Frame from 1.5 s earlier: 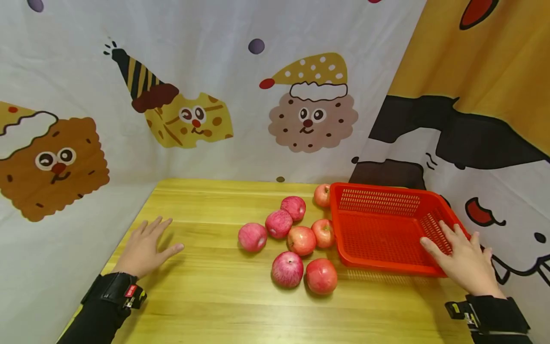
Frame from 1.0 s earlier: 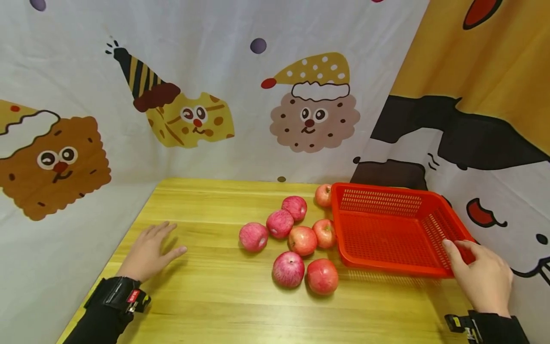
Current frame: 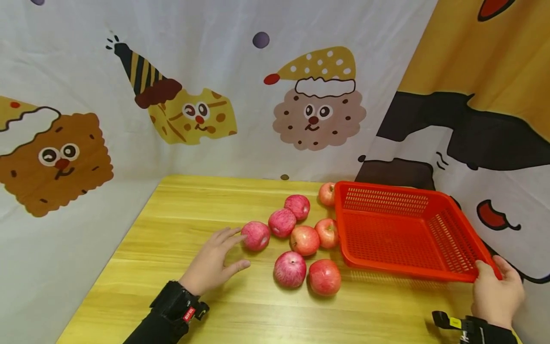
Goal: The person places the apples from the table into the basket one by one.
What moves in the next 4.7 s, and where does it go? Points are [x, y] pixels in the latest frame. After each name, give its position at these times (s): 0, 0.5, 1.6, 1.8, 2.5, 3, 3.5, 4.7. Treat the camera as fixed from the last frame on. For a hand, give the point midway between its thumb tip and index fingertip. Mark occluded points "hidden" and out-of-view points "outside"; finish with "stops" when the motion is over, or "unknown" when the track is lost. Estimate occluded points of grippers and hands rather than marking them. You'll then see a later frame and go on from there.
pink apple: [255, 236] [255, 236] [259, 237] [258, 238] [256, 241] [259, 236] [270, 231] [288, 223]
left hand: [248, 250] [261, 242] [267, 237] [267, 237] [265, 238] [268, 233] [277, 228] [294, 220]

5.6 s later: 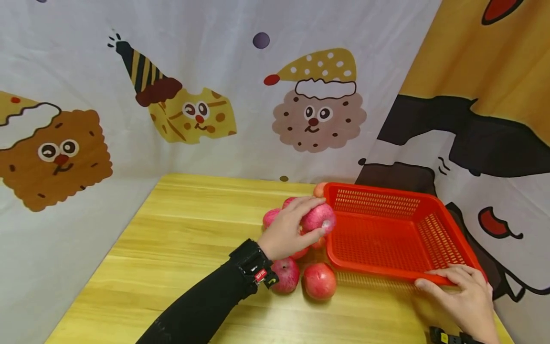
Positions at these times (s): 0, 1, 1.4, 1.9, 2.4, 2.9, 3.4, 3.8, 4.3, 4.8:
pink apple: [318, 219] [355, 252] [349, 249] stops
orange-red apple: [319, 281] [319, 281] [319, 281] [324, 281] [314, 277] [314, 279] [312, 263] [340, 230] [355, 233] [355, 227]
left hand: [327, 218] [369, 264] [344, 278] [331, 291] [318, 278] [318, 280] [312, 264] [338, 231] [342, 233] [306, 247]
right hand: [425, 282] [426, 281] [424, 280] [419, 280] stops

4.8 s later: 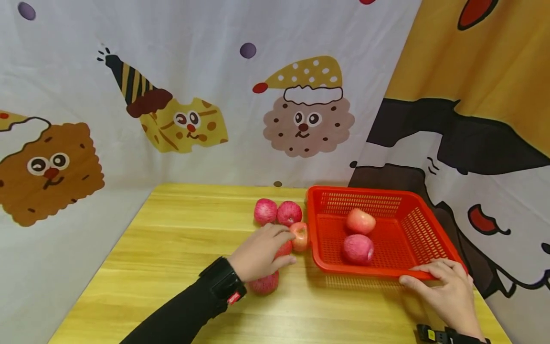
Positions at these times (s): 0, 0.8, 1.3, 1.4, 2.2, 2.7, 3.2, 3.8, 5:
streaked pink apple: [264, 280] [268, 279] [328, 246] [332, 246] [379, 243] stops
orange-red apple: [283, 247] [283, 247] [283, 247] [283, 247] [283, 247] [275, 258] [312, 248] [342, 250] [344, 254]
left hand: [298, 251] [282, 278] [340, 247] [345, 248] [329, 263] [285, 259] [329, 249] [348, 261] [311, 240]

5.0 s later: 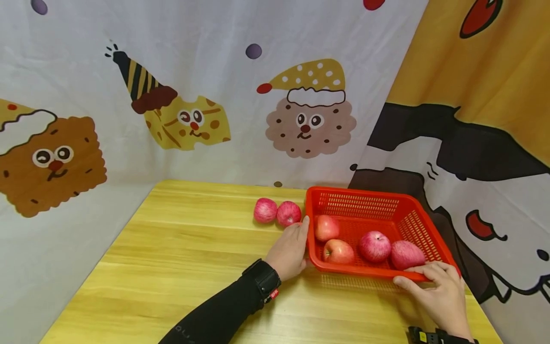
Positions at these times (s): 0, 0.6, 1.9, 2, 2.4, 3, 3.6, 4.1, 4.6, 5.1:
orange-red apple: hidden hidden [305, 240] [318, 242] [334, 250] [344, 247] stops
deep pink apple: [265, 210] [265, 210] [265, 210] [265, 210] [265, 210] [265, 210] [269, 211] [260, 217] [274, 214] [334, 247]
left hand: [310, 240] [306, 234] [313, 241] [326, 246] [339, 257] [331, 266] [279, 215] [266, 217] [282, 212] [347, 250]

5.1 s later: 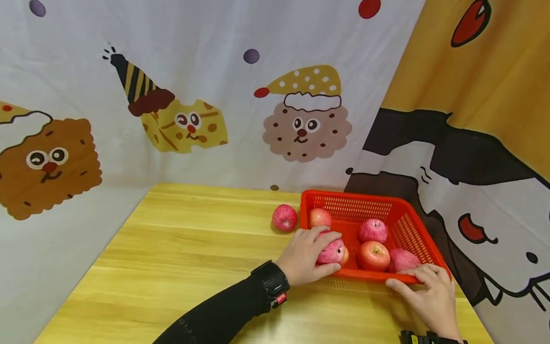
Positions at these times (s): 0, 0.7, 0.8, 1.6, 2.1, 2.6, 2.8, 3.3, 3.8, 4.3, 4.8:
deep pink apple: [284, 218] [284, 218] [284, 218] [289, 217] [285, 227] [318, 228] [326, 238] [327, 239] [328, 252] [325, 249] [325, 249]
left hand: [342, 253] [335, 259] [334, 263] [295, 214] [294, 228] [330, 233] [340, 244] [340, 243] [327, 241] [325, 180] [332, 182]

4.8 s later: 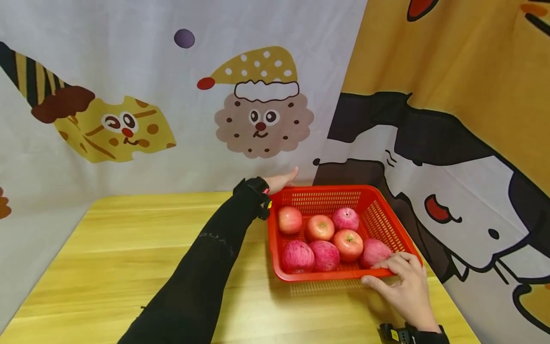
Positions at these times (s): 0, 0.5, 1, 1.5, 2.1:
red plastic basket: [337, 231] [327, 233] [287, 232] stops
red-yellow apple: hidden [244, 225] [200, 248] [237, 234] [240, 232]
left hand: [298, 178] [257, 208] [209, 246] [244, 232] [240, 229]
right hand: [370, 280] [359, 280] [319, 277] stops

